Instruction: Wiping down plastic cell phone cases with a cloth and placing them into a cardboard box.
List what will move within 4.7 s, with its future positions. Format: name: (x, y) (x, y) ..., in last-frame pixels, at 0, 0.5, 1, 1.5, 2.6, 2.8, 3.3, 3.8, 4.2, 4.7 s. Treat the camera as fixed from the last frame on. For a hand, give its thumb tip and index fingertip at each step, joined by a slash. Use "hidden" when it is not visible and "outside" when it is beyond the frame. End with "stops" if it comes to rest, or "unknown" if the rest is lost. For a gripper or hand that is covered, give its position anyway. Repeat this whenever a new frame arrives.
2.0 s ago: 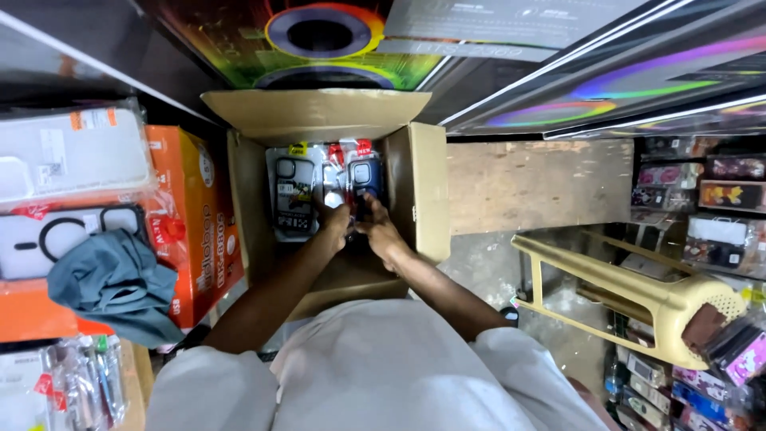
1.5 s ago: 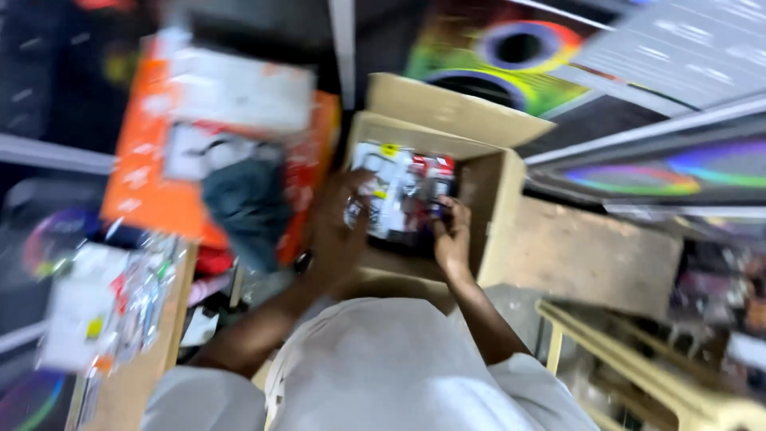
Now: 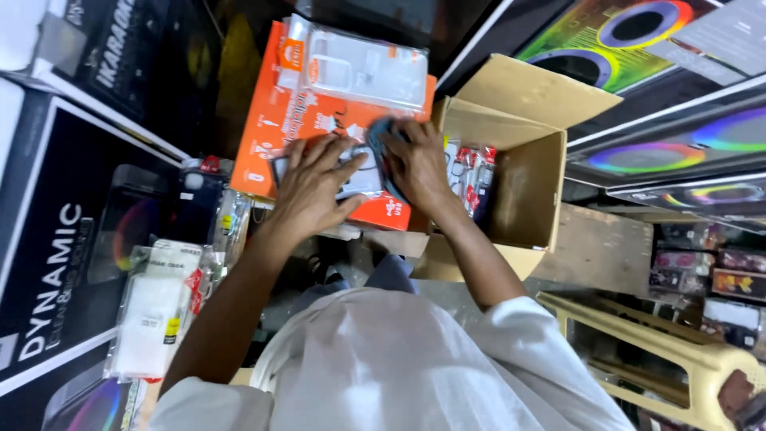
blue-grey cloth: (385, 146) (386, 159) (428, 185) (353, 164) (322, 228) (409, 202) (380, 141) (311, 158) (306, 162) (320, 215)
bagged phone case with black ring: (335, 174) (332, 173) (345, 196) (342, 201) (354, 175) (356, 176) (366, 165) (370, 159) (373, 148) (369, 151)
left hand: (362, 200)/(364, 160) (358, 198)/(361, 159) (337, 189)/(333, 156) (300, 186)/(330, 158) (299, 168)/(326, 134) (244, 138)/(260, 104) (312, 165)/(283, 110) (280, 140)/(292, 123) (292, 146)/(299, 125) (294, 145)/(304, 127)
right hand: (387, 155)/(378, 140) (387, 158)/(376, 144) (426, 187)/(419, 175) (354, 182)/(348, 171) (325, 241)/(311, 227) (386, 213)/(399, 190) (364, 156)/(375, 129) (324, 173)/(301, 157) (318, 178)/(294, 168) (330, 230)/(326, 238)

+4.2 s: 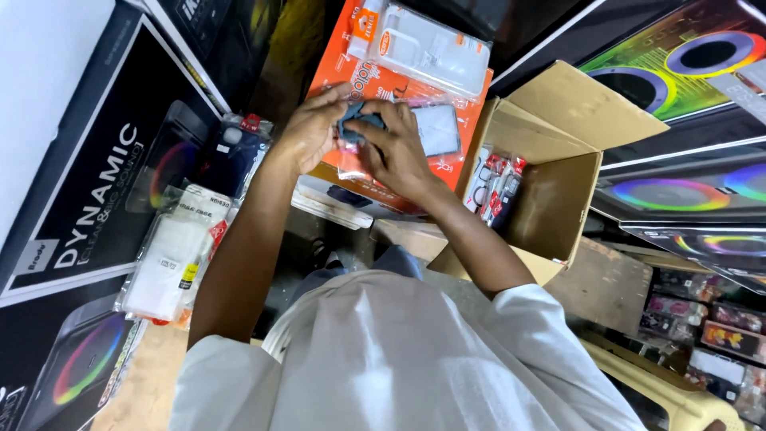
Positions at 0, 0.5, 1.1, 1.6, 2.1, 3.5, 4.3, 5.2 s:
blue-grey cloth: (358, 122) (358, 178) (401, 114) (434, 120) (425, 154) (437, 135) (448, 178) (393, 123)
bagged phone case with black ring: (413, 129) (407, 133) (392, 137) (397, 137) (399, 135) (399, 134) (406, 143) (508, 209)
left hand: (343, 106)/(352, 87) (341, 107)/(355, 92) (361, 123)/(364, 98) (362, 121)/(361, 96) (361, 119)/(360, 94) (407, 163)/(417, 137) (399, 215)/(416, 141) (528, 222)/(546, 190)
right hand: (365, 141)/(345, 125) (367, 195)/(360, 202) (394, 134)/(386, 108) (437, 128)/(426, 109) (427, 170)/(418, 164) (442, 145)/(433, 133) (456, 185)/(447, 175) (530, 215)/(533, 197)

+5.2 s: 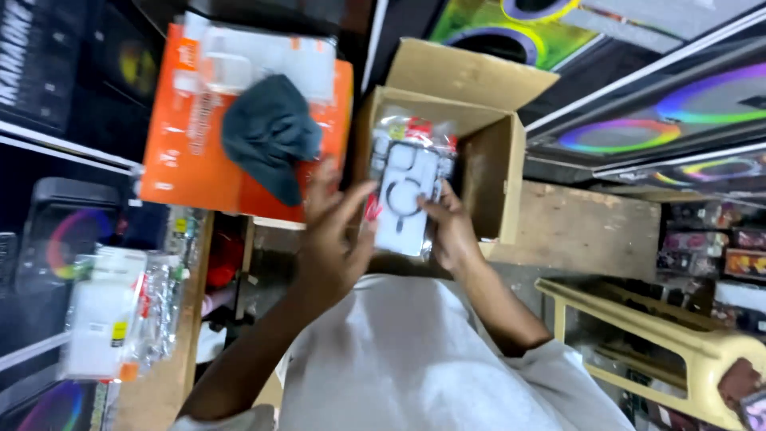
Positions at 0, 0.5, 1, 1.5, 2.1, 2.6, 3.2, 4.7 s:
blue-grey cloth: (270, 132) (270, 132) (270, 132) (270, 132) (287, 181) (246, 142) (177, 176) (219, 171)
bagged phone case with black ring: (405, 198) (432, 192) (408, 190) (408, 190) hidden hidden hidden hidden
bagged clear phone case with orange label: (266, 62) (266, 62) (266, 62) (258, 74) (179, 124) (201, 188) (220, 195) (222, 193)
left hand: (372, 219)/(374, 182) (421, 202)/(428, 171) (390, 181)/(396, 167) (172, 96)/(150, 94) (110, 154)/(100, 160) (124, 204)/(126, 178) (154, 195)/(159, 176) (168, 198)/(152, 175)
right hand: (417, 200)/(417, 180) (445, 195)/(460, 178) (438, 193)/(440, 163) (300, 194)/(282, 169) (273, 202)/(252, 190) (212, 165)/(163, 136) (124, 223)/(124, 210) (172, 208)/(172, 192)

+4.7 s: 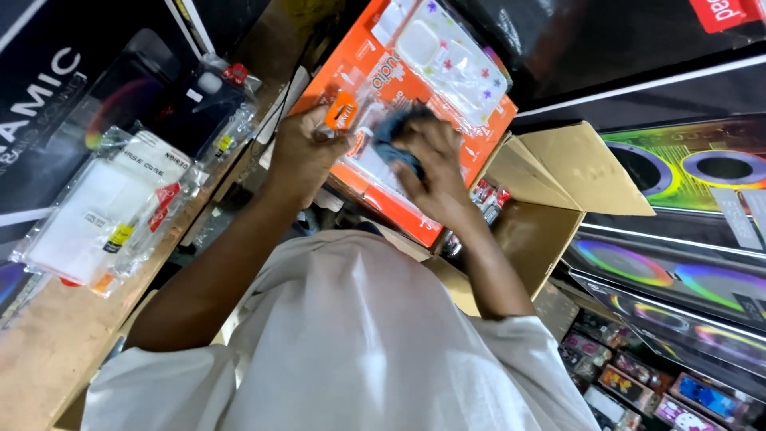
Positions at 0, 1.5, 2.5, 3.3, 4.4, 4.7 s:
blue-grey cloth: (399, 135) (430, 193) (374, 117) (381, 129) (396, 112) (471, 124)
bagged clear phone case with orange label: (385, 156) (419, 159) (445, 148) (435, 157) (453, 163) (433, 159)
left hand: (361, 140)/(342, 103) (383, 150)/(356, 77) (356, 84)/(407, 99) (343, 90)/(411, 106) (379, 93)/(398, 121) (420, 135)/(419, 109)
right hand: (389, 164)/(391, 146) (423, 223)/(430, 200) (390, 146)/(379, 139) (381, 164)/(380, 159) (406, 138)/(402, 115) (484, 134)/(482, 127)

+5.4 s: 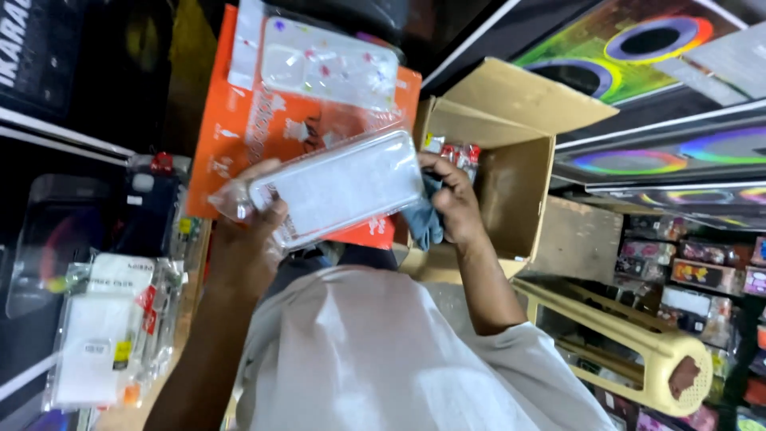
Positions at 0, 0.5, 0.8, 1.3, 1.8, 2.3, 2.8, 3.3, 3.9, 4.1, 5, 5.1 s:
blue-grey cloth: (423, 215) (402, 243) (406, 255) (435, 213) (370, 146) (391, 163) (368, 139) (315, 140) stops
bagged clear phone case with orange label: (336, 188) (331, 200) (312, 231) (325, 247) (344, 240) (341, 237) (280, 221) (315, 227) (589, 277) (602, 262) (438, 166) (438, 166)
left hand: (280, 209)/(271, 170) (379, 211)/(364, 197) (370, 202)/(368, 200) (310, 195)/(308, 171) (307, 229)/(307, 180) (287, 234)/(289, 192) (198, 223)/(164, 194) (259, 259)/(221, 232) (492, 303)/(500, 280) (562, 328)/(582, 321) (478, 213)/(483, 193) (484, 213)/(495, 198)
right hand: (441, 197)/(406, 159) (388, 229)/(388, 215) (377, 245)/(382, 238) (427, 201)/(427, 185) (365, 193)/(358, 145) (392, 157)/(405, 121) (368, 126)/(381, 97) (398, 257)/(382, 243) (684, 268)/(589, 201) (603, 252)/(593, 274) (448, 197)/(445, 186) (461, 202)/(469, 176)

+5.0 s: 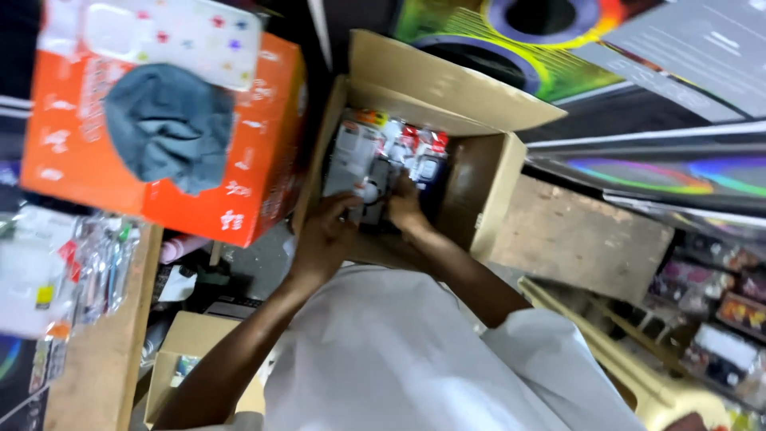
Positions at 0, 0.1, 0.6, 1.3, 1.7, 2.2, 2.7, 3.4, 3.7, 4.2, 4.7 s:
blue-grey cloth: (169, 127) (169, 127) (169, 127) (137, 141) (128, 92) (167, 100) (243, 123) (94, 117) (106, 117) (91, 146) (128, 124)
bagged white phone case with stars: (174, 34) (174, 34) (174, 34) (97, 140) (109, 152) (97, 146) (148, 145) (124, 177) (131, 181) (126, 173) (64, 188)
left hand: (353, 226)/(362, 203) (334, 231)/(348, 215) (35, 62)/(39, 55) (55, 167)/(65, 149) (48, 174)/(54, 145) (46, 173)/(22, 128) outside (101, 212)/(116, 208) (100, 206)/(120, 212) (93, 209)/(114, 201) outside/(7, 119)
right hand: (386, 194)/(387, 181) (396, 202)/(412, 172) (179, 195)/(152, 159) (60, 166)/(26, 109) (74, 128)/(32, 104) (115, 150)/(86, 113) (170, 168)/(158, 131) (5, 180)/outside (12, 168)/(6, 145) (3, 205)/outside (9, 133)/(17, 116)

